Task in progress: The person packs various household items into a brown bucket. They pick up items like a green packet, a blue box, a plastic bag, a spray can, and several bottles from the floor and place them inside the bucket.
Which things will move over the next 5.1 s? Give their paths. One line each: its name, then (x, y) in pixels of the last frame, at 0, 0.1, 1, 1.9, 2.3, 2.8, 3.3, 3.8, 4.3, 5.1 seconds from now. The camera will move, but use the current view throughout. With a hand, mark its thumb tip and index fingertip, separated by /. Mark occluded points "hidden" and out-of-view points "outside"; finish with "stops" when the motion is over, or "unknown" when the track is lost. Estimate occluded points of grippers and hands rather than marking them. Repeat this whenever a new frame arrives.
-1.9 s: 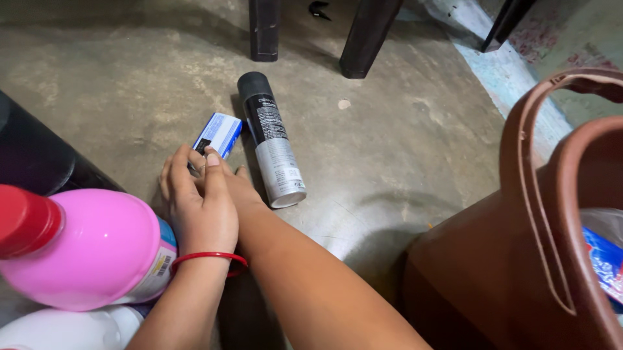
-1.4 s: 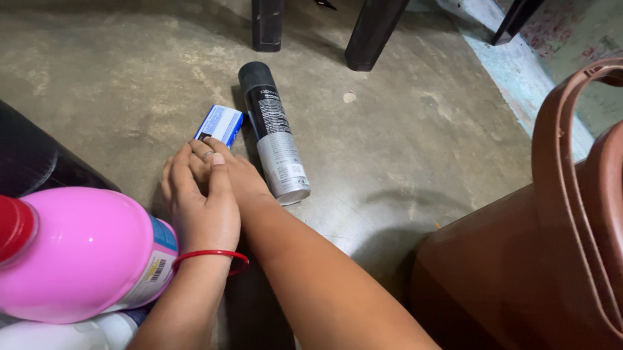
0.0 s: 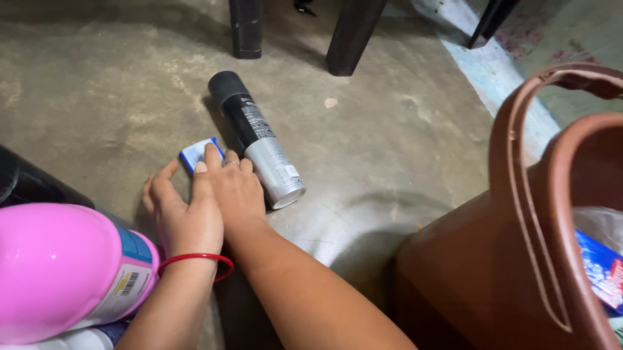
small blue and white box: (205, 161) (204, 169) (225, 200) hidden hidden outside outside (610, 216) (592, 219) hidden
left hand: (203, 168)/(173, 162) (209, 172)/(180, 167) (225, 166)/(185, 168) (508, 168)/(369, 140) outside/(509, 156) outside/(557, 158) (581, 256)/(549, 197) (565, 253)/(546, 192) (579, 258)/(555, 200) (607, 275)/(620, 220)
right hand: (205, 176)/(213, 145) (211, 180)/(222, 146) (223, 241)/(229, 153) outside/(484, 176) outside outside (549, 242)/(584, 177) (517, 222)/(520, 189) (528, 227)/(528, 187) (598, 241)/outside

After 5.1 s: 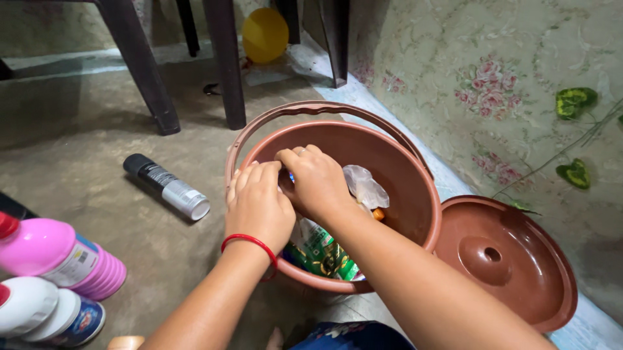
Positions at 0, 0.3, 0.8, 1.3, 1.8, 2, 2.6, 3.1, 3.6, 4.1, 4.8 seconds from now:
black and silver spray can: (166, 187) (166, 187) (166, 187) (166, 187) (162, 189) (164, 189) (168, 196) (181, 205) (175, 200) (153, 188) (120, 170)
left hand: (276, 189)/(277, 166) (245, 204)/(245, 171) (179, 222)/(173, 186) (156, 234)/(154, 202) (160, 229)/(153, 210) (162, 227)/(154, 211) (169, 228)/(160, 213) (167, 231)/(158, 214) (154, 217)/(150, 212) (145, 193)/(138, 200) (120, 155)/(120, 184)
right hand: (281, 178)/(280, 162) (249, 182)/(241, 162) (189, 203)/(175, 176) (164, 221)/(166, 177) (164, 221)/(174, 179) (166, 218)/(176, 178) (168, 218)/(176, 180) (172, 228)/(198, 205) (159, 221)/(188, 207) (137, 212)/(170, 195) (133, 205)/(136, 158)

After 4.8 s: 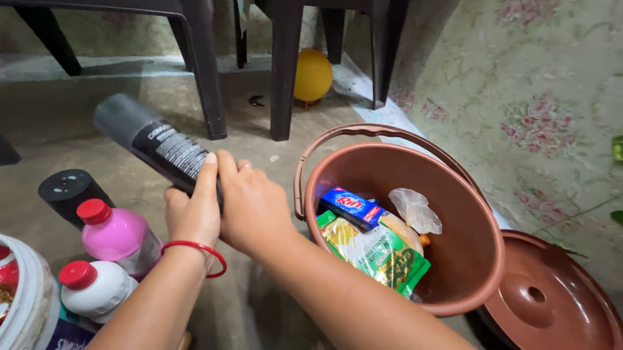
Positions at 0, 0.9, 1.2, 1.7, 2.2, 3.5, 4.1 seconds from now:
black and silver spray can: (191, 169) (292, 174) (321, 183) (341, 194) (355, 204) (388, 229) (393, 231)
left hand: (210, 156)/(196, 182) (292, 148)/(231, 152) (330, 156)/(243, 131) (348, 161)/(265, 133) (352, 183)/(296, 142) (349, 210)/(318, 185) (347, 203)/(333, 175)
right hand: (216, 205)/(225, 160) (304, 221)/(318, 155) (323, 228)/(338, 154) (334, 225)/(350, 162) (340, 221)/(362, 176) (347, 211)/(355, 187) (343, 200)/(341, 175)

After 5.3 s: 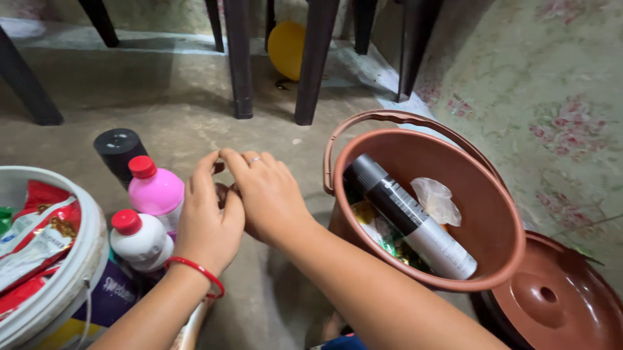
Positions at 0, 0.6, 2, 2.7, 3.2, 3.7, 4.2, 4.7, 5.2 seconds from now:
peach bottle with red cap: (193, 326) (193, 326) (180, 323) (207, 265) (218, 210) (251, 147) (340, 180) (367, 177) (372, 172)
left hand: (233, 192)/(216, 155) (180, 245)/(164, 208) (178, 272)/(181, 249) (195, 264)/(191, 240) (206, 209)/(192, 196) (221, 129)/(220, 124) (331, 155)/(320, 138) (363, 165)/(345, 142) (367, 163)/(351, 152)
right hand: (226, 190)/(224, 156) (185, 250)/(170, 207) (204, 293)/(194, 284) (235, 280)/(227, 254) (242, 221)/(236, 202) (274, 168)/(262, 124) (312, 196)/(326, 144) (345, 189)/(358, 142) (354, 169)/(361, 153)

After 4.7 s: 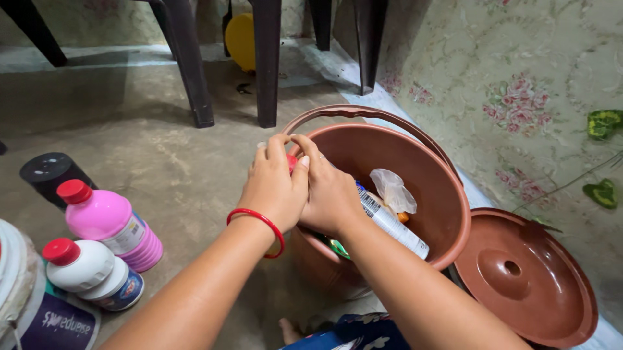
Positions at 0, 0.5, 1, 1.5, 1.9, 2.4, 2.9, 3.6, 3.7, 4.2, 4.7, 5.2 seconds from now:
peach bottle with red cap: (300, 175) (306, 169) (317, 225) (311, 200) stops
white bottle with red cap and blue label: (97, 276) (97, 276) (97, 276) (97, 276) (97, 276) (97, 276) (97, 276) (92, 275) (92, 276) (94, 272) (94, 243) (137, 189)
left hand: (304, 161)/(285, 140) (309, 158)/(293, 149) (306, 170)/(302, 145) (301, 172)/(296, 150) (284, 182)/(274, 152) (192, 200)/(183, 173) (109, 223)/(100, 204) (63, 249)/(68, 244) (67, 255)/(68, 243) (70, 251)/(76, 244) (77, 204)/(77, 205) (120, 140)/(106, 139)
right hand: (287, 189)/(295, 139) (299, 166)/(306, 148) (309, 173)/(311, 142) (303, 173)/(303, 144) (284, 177)/(276, 142) (193, 200)/(175, 151) (105, 231)/(94, 186) (70, 265)/(74, 217) (71, 266)/(72, 221) (72, 279)/(72, 225) (50, 270)/(96, 204) (91, 203)/(140, 148)

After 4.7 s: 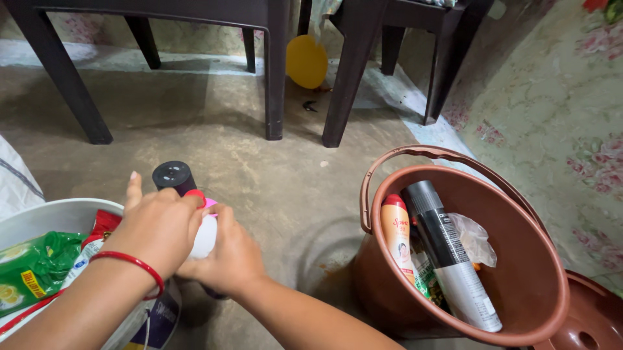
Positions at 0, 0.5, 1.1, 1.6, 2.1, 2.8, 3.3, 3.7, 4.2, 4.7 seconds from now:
white bottle with red cap and blue label: (202, 247) (259, 209) (350, 159) (394, 184) (413, 218) (427, 241) (435, 244) (442, 255) stops
left hand: (199, 212)/(195, 211) (255, 166)/(241, 163) (329, 124)/(304, 81) (354, 142)/(326, 115) (375, 183)/(354, 153) (403, 192)/(386, 177) (388, 190)/(383, 177) (362, 188)/(361, 175) (319, 179)/(323, 172) (279, 180)/(285, 173)
right hand: (175, 268)/(211, 213) (220, 217)/(261, 172) (314, 133)/(334, 99) (346, 155)/(358, 130) (371, 192)/(385, 175) (394, 206)/(412, 194) (384, 198)/(401, 168) (364, 207)/(380, 162) (321, 194)/(336, 156) (283, 194)/(295, 165)

